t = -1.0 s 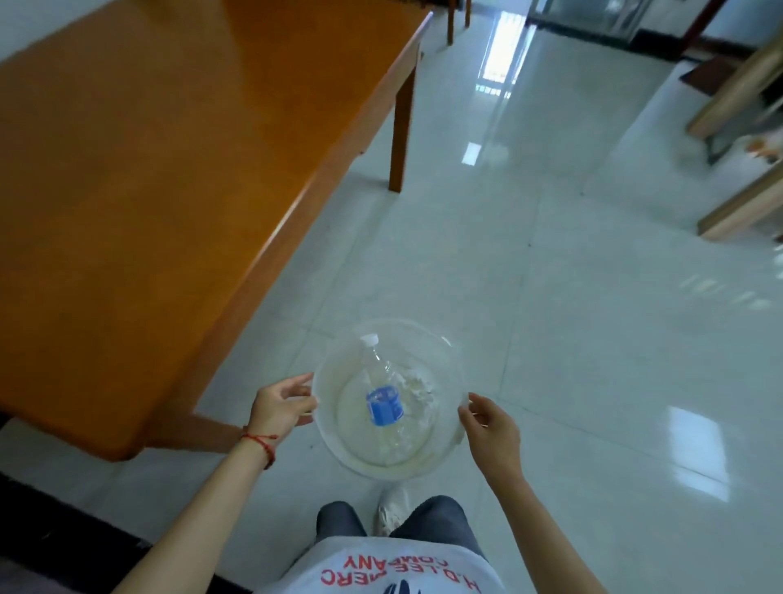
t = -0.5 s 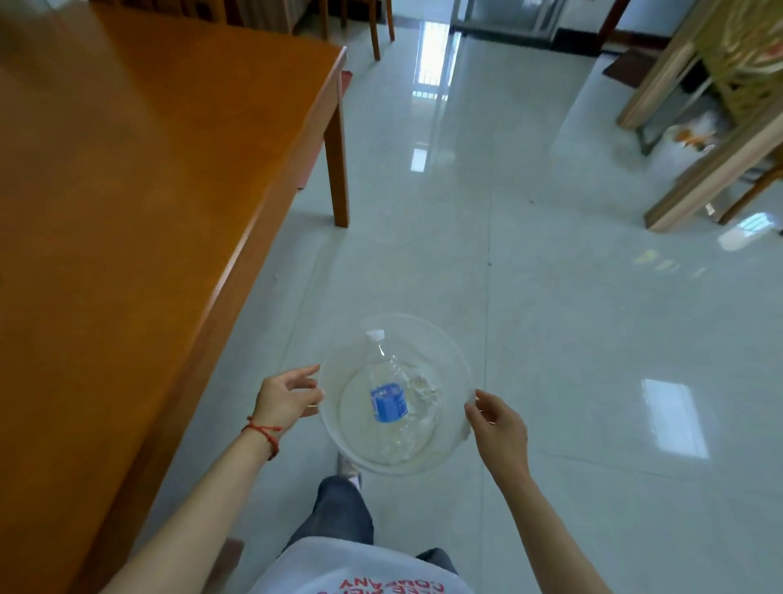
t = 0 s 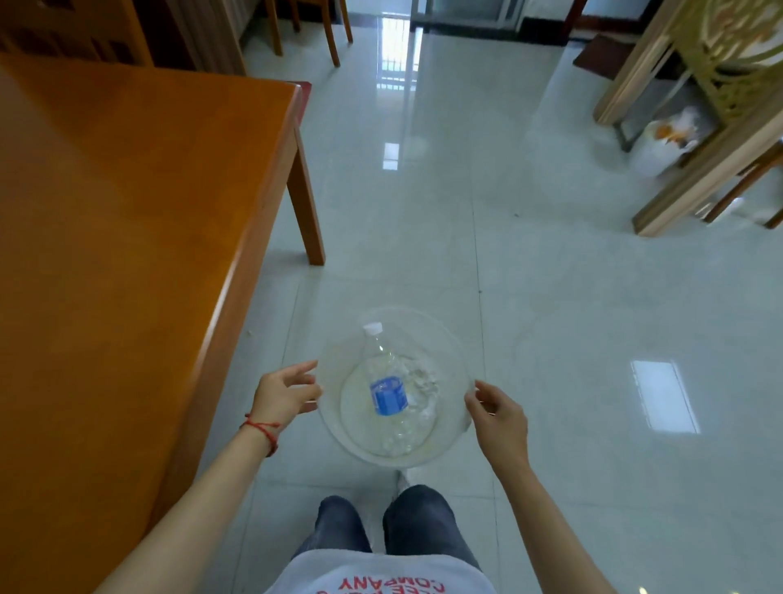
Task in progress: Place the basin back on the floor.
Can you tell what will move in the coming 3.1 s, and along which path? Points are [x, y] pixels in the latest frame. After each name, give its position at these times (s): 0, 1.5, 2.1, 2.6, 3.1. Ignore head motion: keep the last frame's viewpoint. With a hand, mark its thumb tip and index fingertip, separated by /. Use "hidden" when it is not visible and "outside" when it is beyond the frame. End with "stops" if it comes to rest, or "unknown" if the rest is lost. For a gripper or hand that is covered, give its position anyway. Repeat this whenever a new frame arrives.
translucent plastic basin with bottle and paper scraps: [395, 387] [370, 216] [352, 251] [346, 264] [345, 264]
left hand: [322, 389]/[315, 363] [337, 222]/[328, 220] [327, 258]/[318, 255] [323, 271]/[316, 267] [325, 268]/[314, 268]
right hand: [470, 391]/[471, 379] [406, 212]/[406, 211] [381, 250]/[382, 248] [373, 263]/[374, 260] [370, 258]/[374, 257]

